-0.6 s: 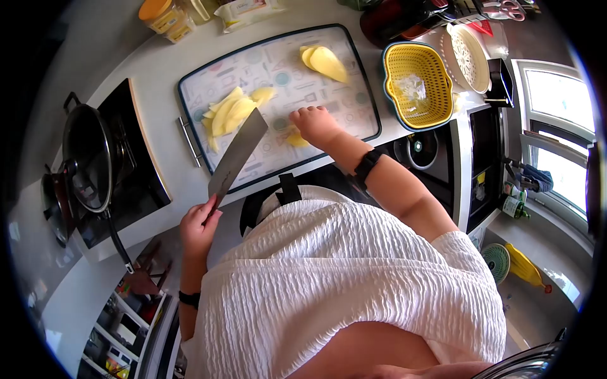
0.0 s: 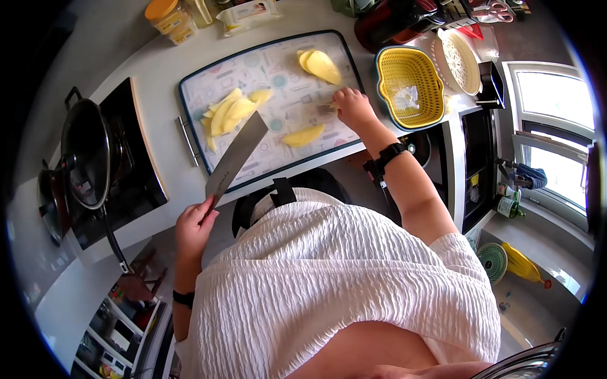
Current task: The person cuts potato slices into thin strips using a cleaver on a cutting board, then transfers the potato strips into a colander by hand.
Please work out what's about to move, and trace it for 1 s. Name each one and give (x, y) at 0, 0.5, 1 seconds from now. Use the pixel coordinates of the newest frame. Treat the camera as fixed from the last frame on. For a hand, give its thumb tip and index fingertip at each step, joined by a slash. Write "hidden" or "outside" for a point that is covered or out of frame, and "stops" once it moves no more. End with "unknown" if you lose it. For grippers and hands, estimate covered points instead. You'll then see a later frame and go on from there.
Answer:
steel cleaver: (235, 159) (241, 158) (262, 149)
small potato scrap: (331, 105) (332, 109) (409, 89)
left hand: (215, 213)/(211, 197) (223, 214)/(218, 199) (246, 205)/(241, 189)
right hand: (341, 105)/(336, 99) (342, 110)/(332, 103) (402, 85)/(406, 75)

